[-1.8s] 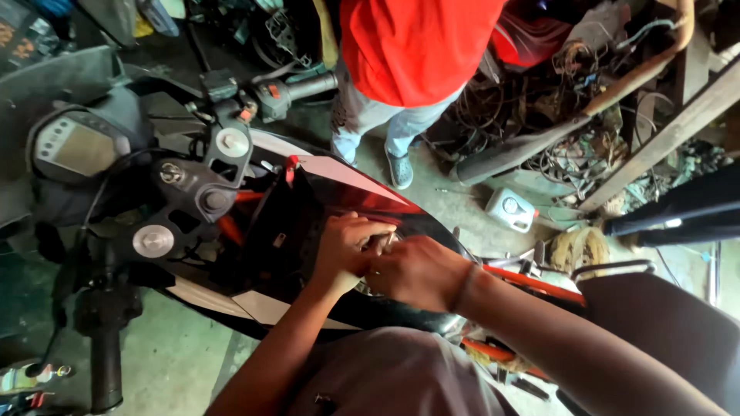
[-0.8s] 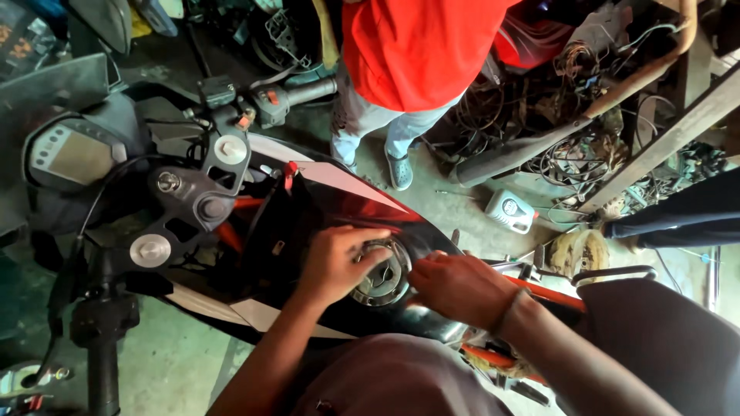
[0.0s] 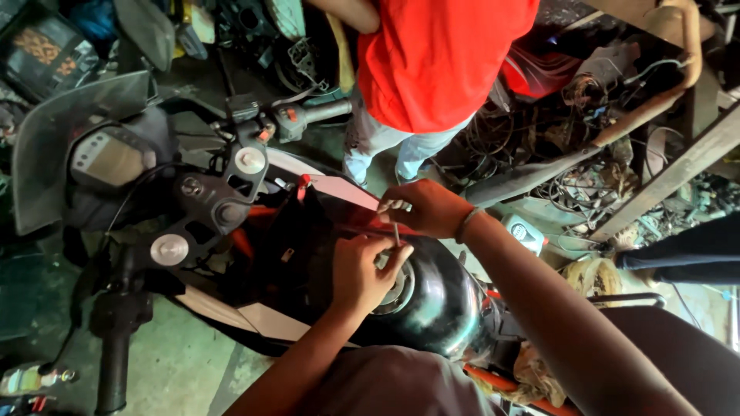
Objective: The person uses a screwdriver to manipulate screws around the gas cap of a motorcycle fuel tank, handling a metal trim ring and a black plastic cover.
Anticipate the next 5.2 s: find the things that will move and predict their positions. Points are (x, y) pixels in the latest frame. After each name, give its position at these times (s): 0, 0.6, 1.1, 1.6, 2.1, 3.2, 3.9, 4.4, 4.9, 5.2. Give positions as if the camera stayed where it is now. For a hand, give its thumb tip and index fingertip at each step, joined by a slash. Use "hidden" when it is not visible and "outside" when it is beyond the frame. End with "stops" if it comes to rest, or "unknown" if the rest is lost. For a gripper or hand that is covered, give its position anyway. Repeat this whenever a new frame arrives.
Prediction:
small metal hex key (screwdriver tool): (394, 230) (402, 222) (402, 217) (420, 230) (411, 265) (384, 257) (396, 225) (386, 229) (394, 225) (410, 227)
left hand: (414, 247)/(400, 249) (415, 254)/(404, 260) (409, 252)/(401, 252) (409, 254)/(408, 246) (401, 254)/(403, 255) (393, 270)/(394, 259) (391, 255)/(391, 248) (401, 254)/(390, 247) stops
right hand: (385, 215)/(381, 210) (404, 240)/(402, 214) (402, 246)/(406, 218) (419, 246)/(430, 226) (444, 298)/(419, 264) (404, 279)/(385, 268) (397, 236)/(402, 238) (392, 242)/(381, 210) (386, 248)/(389, 241) (401, 243)/(398, 230)

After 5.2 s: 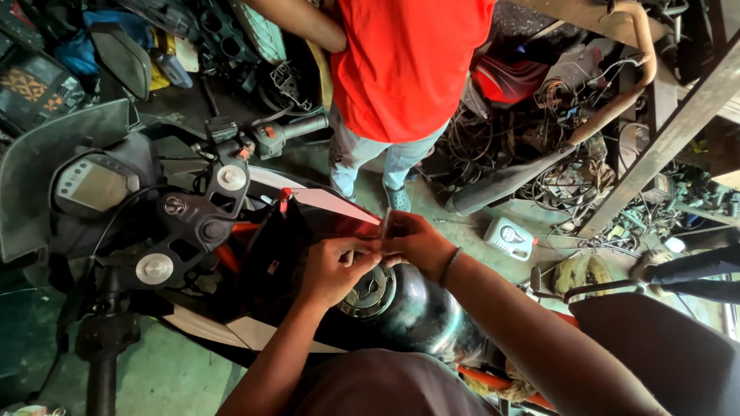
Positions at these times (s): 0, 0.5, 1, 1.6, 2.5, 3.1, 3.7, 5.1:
small metal hex key (screwdriver tool): (385, 228) (369, 222) (379, 220) (392, 259) (397, 246) (387, 242) (379, 238) (403, 227)
left hand: (377, 257)/(373, 247) (376, 248)/(375, 242) (384, 246)/(376, 242) (387, 259)/(381, 248) (390, 253)/(388, 251) (319, 251)/(317, 244) (374, 250)/(368, 247) (400, 232)/(399, 224)
right hand: (378, 244)/(375, 231) (366, 236)/(353, 212) (374, 234)/(376, 215) (397, 270)/(413, 282) (424, 268)/(402, 264) (354, 258)/(349, 246) (382, 232)/(377, 228) (408, 229)/(411, 223)

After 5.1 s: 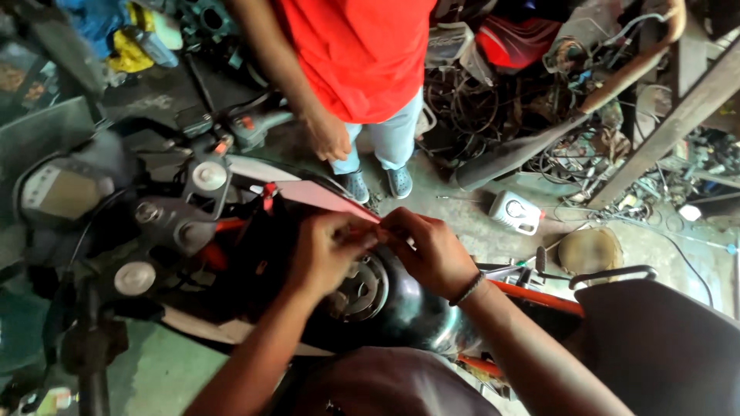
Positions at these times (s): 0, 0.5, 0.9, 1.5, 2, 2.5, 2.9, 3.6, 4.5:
small metal hex key (screwdriver tool): (379, 233) (364, 247) (353, 248) (366, 251) (384, 249) (359, 234) (372, 229) (374, 225) (383, 218)
left hand: (377, 238)/(376, 229) (362, 272)/(352, 262) (358, 268)/(349, 263) (357, 265)/(352, 255) (142, 352)/(141, 360) (121, 343)/(89, 366) (113, 340)/(78, 356) (124, 339)/(86, 357) (121, 335)/(84, 332)
right hand: (384, 237)/(387, 229) (374, 251)/(367, 243) (377, 247)/(346, 247) (369, 259)/(376, 255) (398, 259)/(372, 245) (376, 221)/(358, 225) (375, 230)/(369, 214) (394, 208)/(360, 220) (387, 216)/(381, 209)

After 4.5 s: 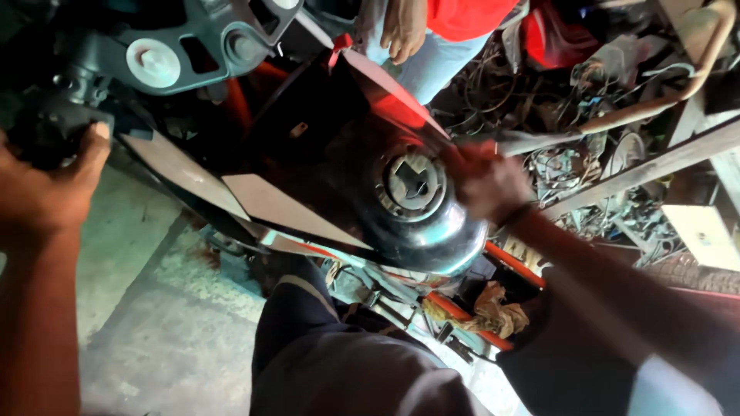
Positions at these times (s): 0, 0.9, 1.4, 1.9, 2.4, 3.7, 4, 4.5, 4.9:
small metal hex key (screwdriver tool): (444, 165) (439, 165) (436, 163) (439, 166) (439, 170) (438, 172) (427, 172) (435, 171) (426, 168)
left hand: (98, 151)/(50, 124) (99, 155)/(43, 142) (100, 154)/(51, 133) (100, 147)/(52, 117) (108, 137)/(83, 120) (104, 143)/(57, 117) (85, 142)/(40, 124) (91, 165)/(36, 161) (91, 160)/(36, 146)
right hand: (450, 165)/(446, 156) (465, 156)/(433, 152) (455, 152)/(435, 151) (444, 160)/(446, 143) (446, 174)/(446, 169) (451, 174)/(436, 160) (427, 169)/(434, 169) (459, 170)/(427, 155) (443, 151)/(424, 157)

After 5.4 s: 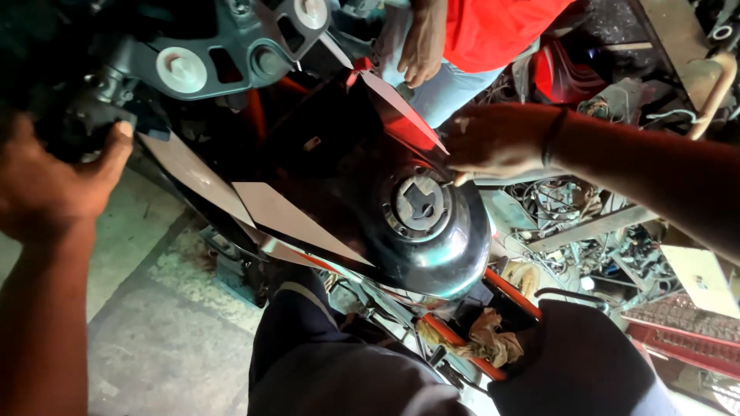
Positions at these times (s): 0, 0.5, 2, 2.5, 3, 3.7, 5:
left hand: (119, 146)/(48, 139) (105, 145)/(67, 117) (101, 154)/(36, 144) (106, 160)/(42, 156) (106, 154)/(44, 146) (102, 157)/(55, 127) (96, 158)/(34, 150)
right hand: (458, 166)/(449, 160) (452, 171)/(435, 157) (462, 161)/(432, 172) (465, 159)/(440, 166) (456, 159)/(434, 163) (450, 173)/(438, 160) (464, 173)/(439, 168)

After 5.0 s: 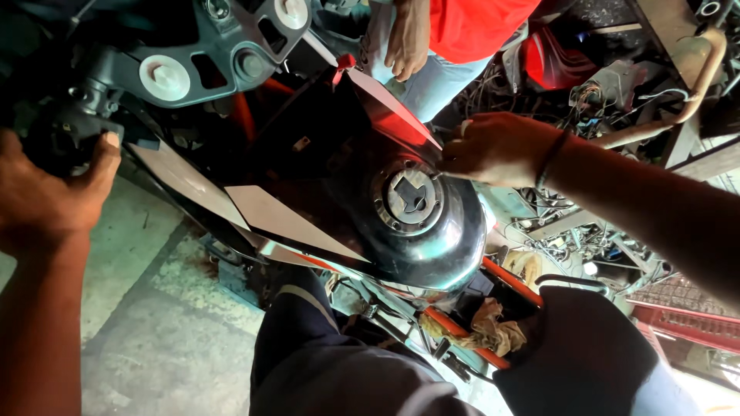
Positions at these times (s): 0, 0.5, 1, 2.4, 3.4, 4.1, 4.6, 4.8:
small metal hex key (screwdriver tool): (437, 174) (443, 178) (444, 178) (446, 183) (437, 181) (442, 181) (451, 182) (455, 183)
left hand: (101, 167)/(40, 162) (112, 163)/(47, 167) (101, 165)/(49, 150) (105, 165)/(50, 150) (105, 179)/(45, 176) (109, 165)/(47, 160) (114, 162)/(58, 154) (123, 158)/(64, 155)
right hand: (466, 168)/(440, 163) (463, 176)/(453, 169) (444, 177)/(460, 175) (443, 179)/(450, 182) (438, 178)/(435, 203) (452, 184)/(441, 176) (447, 179)/(434, 188) (465, 181)/(461, 176)

